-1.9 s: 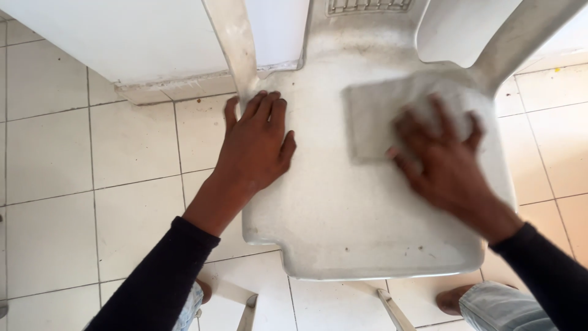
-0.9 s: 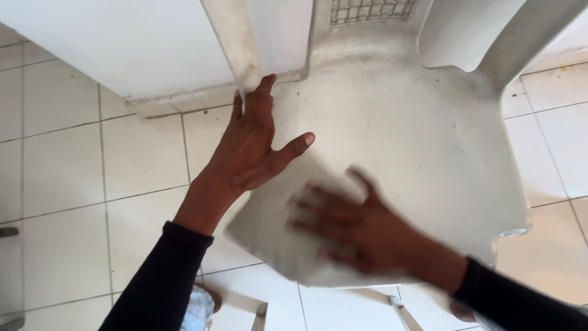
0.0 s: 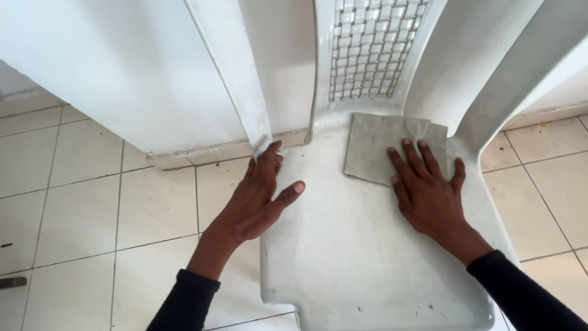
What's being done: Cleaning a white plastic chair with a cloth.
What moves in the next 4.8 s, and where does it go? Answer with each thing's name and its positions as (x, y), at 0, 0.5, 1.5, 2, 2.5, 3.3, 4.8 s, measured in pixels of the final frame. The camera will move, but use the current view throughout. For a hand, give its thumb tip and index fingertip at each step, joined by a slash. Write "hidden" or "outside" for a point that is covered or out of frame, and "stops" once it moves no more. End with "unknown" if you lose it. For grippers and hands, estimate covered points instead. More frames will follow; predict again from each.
grey folded cloth: (396, 152) (376, 161) (355, 200) (395, 156) (286, 174) (329, 207) (381, 214)
left hand: (305, 185)/(278, 143) (304, 182)/(287, 148) (314, 191)/(308, 169) (340, 216)/(338, 208) (308, 195)/(287, 157) (349, 243)/(349, 210) (359, 241)/(356, 238)
right hand: (391, 186)/(385, 154) (383, 195)/(376, 162) (366, 235)/(353, 200) (399, 192)/(404, 155) (375, 211)/(379, 173) (380, 209)/(380, 177) (406, 190)/(405, 168)

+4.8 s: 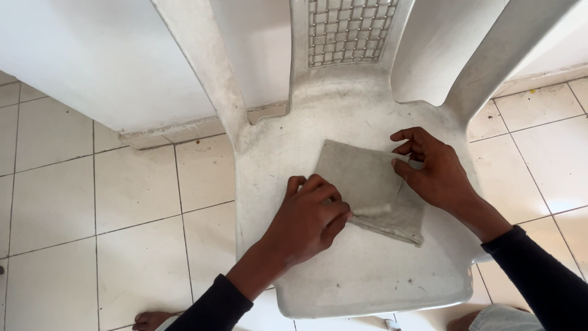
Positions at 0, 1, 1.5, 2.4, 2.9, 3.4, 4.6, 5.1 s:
grey folded cloth: (369, 190) (370, 195) (405, 135) (343, 194) (335, 188) (358, 143) (357, 136) (304, 179)
left hand: (347, 219)/(344, 216) (332, 229)/(348, 237) (294, 181)/(305, 159) (288, 166)/(282, 175) (308, 186)/(301, 174) (289, 173)/(292, 148) (240, 130)/(320, 123) (330, 196)/(322, 163)
right hand: (396, 164)/(394, 141) (394, 147)/(387, 156) (390, 175)/(386, 176) (386, 195)/(381, 195) (365, 204)/(349, 180) (371, 185)/(366, 152) (367, 197)/(369, 154) (468, 125)/(380, 117)

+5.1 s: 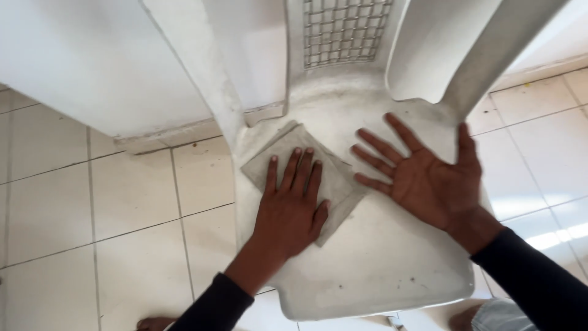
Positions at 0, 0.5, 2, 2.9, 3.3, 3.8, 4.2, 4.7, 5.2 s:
grey folded cloth: (303, 182) (295, 163) (302, 169) (311, 174) (309, 172) (308, 170) (330, 192) (332, 199) (306, 174)
left hand: (330, 199)/(322, 165) (311, 183)/(299, 142) (313, 188)/(299, 146) (321, 193)/(309, 154) (319, 191)/(306, 151) (318, 190)/(304, 150) (336, 210)/(323, 167) (346, 223)/(333, 177) (322, 197)/(302, 154)
right hand: (470, 126)/(381, 119) (473, 114)/(381, 115) (398, 174)/(380, 132) (391, 165)/(378, 127) (390, 162)/(378, 128) (392, 153)/(380, 128) (389, 175)/(386, 137) (385, 168)/(380, 129) (387, 170)/(378, 130)

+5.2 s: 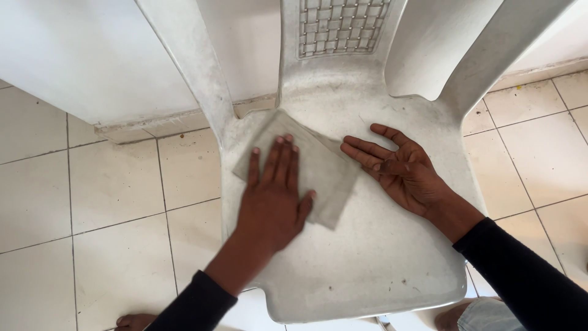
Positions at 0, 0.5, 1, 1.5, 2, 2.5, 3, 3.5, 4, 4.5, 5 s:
grey folded cloth: (298, 169) (322, 183) (324, 188) (280, 158) (328, 200) (343, 203) (388, 151) (383, 153) (389, 153) (350, 189) (338, 237)
left hand: (313, 193)/(294, 148) (334, 211)/(318, 157) (334, 218)/(318, 164) (302, 187)/(276, 136) (307, 196)/(302, 163) (315, 188)/(307, 144) (328, 223)/(296, 155) (304, 200)/(260, 136) (385, 305)/(369, 207) (327, 205)/(300, 148) (324, 201)/(301, 147)
right hand: (381, 167)/(372, 126) (379, 166)/(373, 123) (385, 144)/(372, 123) (376, 170)/(374, 127) (325, 216)/(316, 166) (325, 232)/(317, 177) (358, 173)/(359, 128) (357, 175)/(359, 131) (362, 175)/(362, 130) (334, 221)/(316, 174) (321, 265)/(303, 217)

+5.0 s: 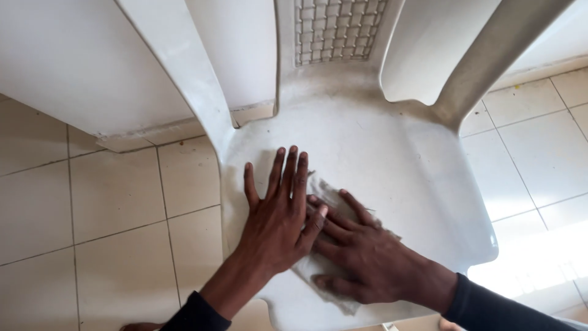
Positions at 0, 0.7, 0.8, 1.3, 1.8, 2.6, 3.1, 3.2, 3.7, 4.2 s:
grey folded cloth: (338, 244) (331, 200) (339, 186) (303, 248) (384, 147) (358, 228) (408, 170) (375, 201) (400, 183) (375, 202)
left hand: (324, 208)/(300, 155) (319, 206)/(298, 155) (319, 207)/(298, 155) (313, 205)/(294, 152) (284, 183)/(271, 149) (284, 177)/(273, 151) (286, 179)/(273, 156) (286, 178)/(274, 156) (290, 182)/(277, 157) (281, 175)/(278, 158)
right hand: (321, 272)/(303, 224) (310, 255)/(299, 206) (324, 227)/(315, 182) (296, 286)/(286, 230) (361, 173)/(364, 132) (318, 263)/(327, 259) (388, 157)/(393, 167) (364, 201)/(375, 209) (393, 157)/(410, 169) (361, 207)/(379, 210)

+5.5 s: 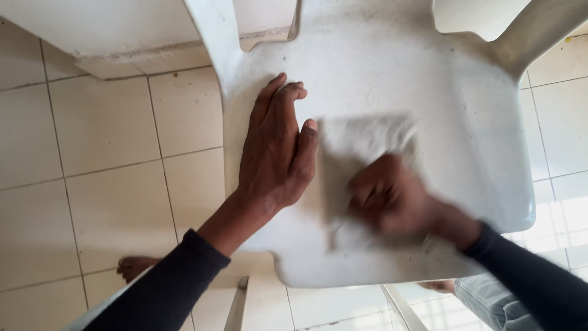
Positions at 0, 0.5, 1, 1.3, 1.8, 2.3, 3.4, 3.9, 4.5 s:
grey folded cloth: (374, 182) (345, 216) (409, 133) (335, 218) (386, 146) (419, 113) (344, 212) (365, 193) (382, 160)
left hand: (310, 125)/(302, 95) (314, 115)/(303, 82) (312, 115)/(303, 85) (310, 116)/(301, 86) (311, 118)/(304, 89) (303, 120)/(298, 91) (306, 116)/(301, 86) (306, 115)/(297, 82) (301, 112)/(293, 80)
right hand: (360, 204)/(373, 198) (341, 259)/(368, 239) (408, 143)/(423, 160) (342, 248)/(361, 233) (423, 143)/(423, 150) (438, 99)/(445, 107) (345, 220)/(367, 216) (361, 170)/(379, 178) (372, 153)/(379, 166)

